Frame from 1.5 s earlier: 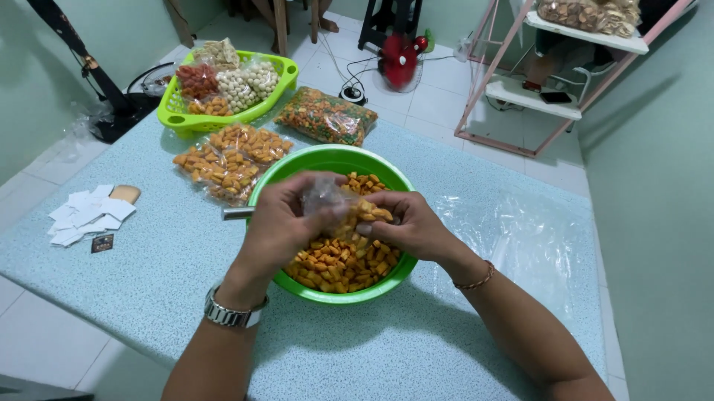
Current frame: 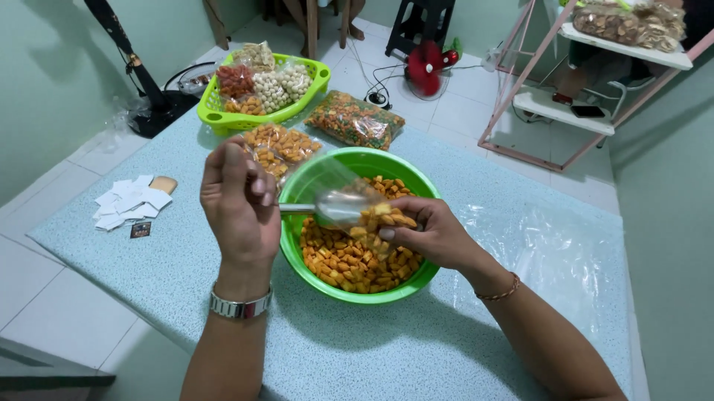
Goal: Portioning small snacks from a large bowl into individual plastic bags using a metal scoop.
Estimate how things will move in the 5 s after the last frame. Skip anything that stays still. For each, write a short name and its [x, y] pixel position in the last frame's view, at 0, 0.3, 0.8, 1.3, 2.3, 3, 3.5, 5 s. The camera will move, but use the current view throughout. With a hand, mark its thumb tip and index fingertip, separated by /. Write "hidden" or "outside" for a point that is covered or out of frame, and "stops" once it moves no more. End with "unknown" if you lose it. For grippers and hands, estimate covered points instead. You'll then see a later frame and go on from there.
small clear plastic bag of orange snacks: [371, 221] [370, 209] [378, 206] [382, 221] [381, 205] [383, 205] [386, 208] [363, 202]
left hand: [249, 152]/[255, 139] [370, 194]/[372, 187] [390, 215]/[383, 189] [363, 199]/[376, 180] [381, 231]/[383, 183] [380, 214]/[385, 185] [380, 218]/[357, 165] [351, 204]/[357, 163]
right hand: [383, 234]/[375, 208] [384, 232]/[374, 204] [387, 228]/[381, 198] [405, 206]/[387, 186] [398, 230]/[389, 193] [391, 226]/[384, 195] [389, 214]/[398, 170] [416, 214]/[407, 173]

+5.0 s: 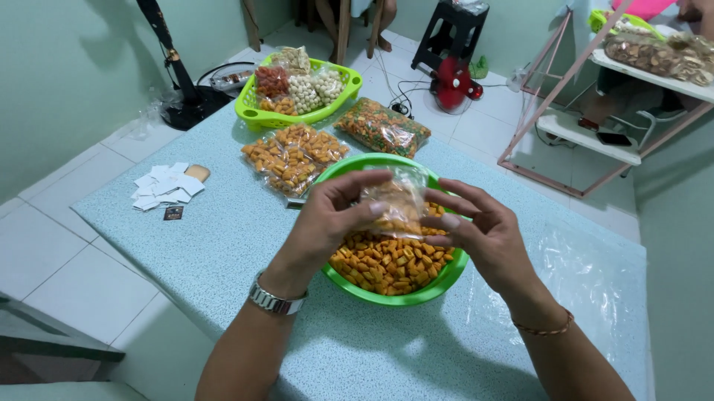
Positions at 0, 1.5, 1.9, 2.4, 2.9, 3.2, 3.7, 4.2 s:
small clear plastic bag of orange snacks: [394, 205] [279, 145] [255, 154] [251, 149] [250, 151] [249, 149] [242, 134] [246, 133]
left hand: [384, 205]/[392, 167] [277, 150]/[286, 141] [234, 144]/[228, 154] [244, 151]/[228, 151] [238, 149]/[229, 147] [232, 147]/[223, 144] [230, 130]/[213, 135] [240, 133]/[236, 135]
right hand: [444, 221]/[437, 181] [486, 226]/[470, 209] [416, 189]/[405, 176] [271, 137]/[277, 141] [258, 137]/[260, 138] [246, 133]/[257, 125] [249, 124]/[247, 99] [229, 122]/[247, 108]

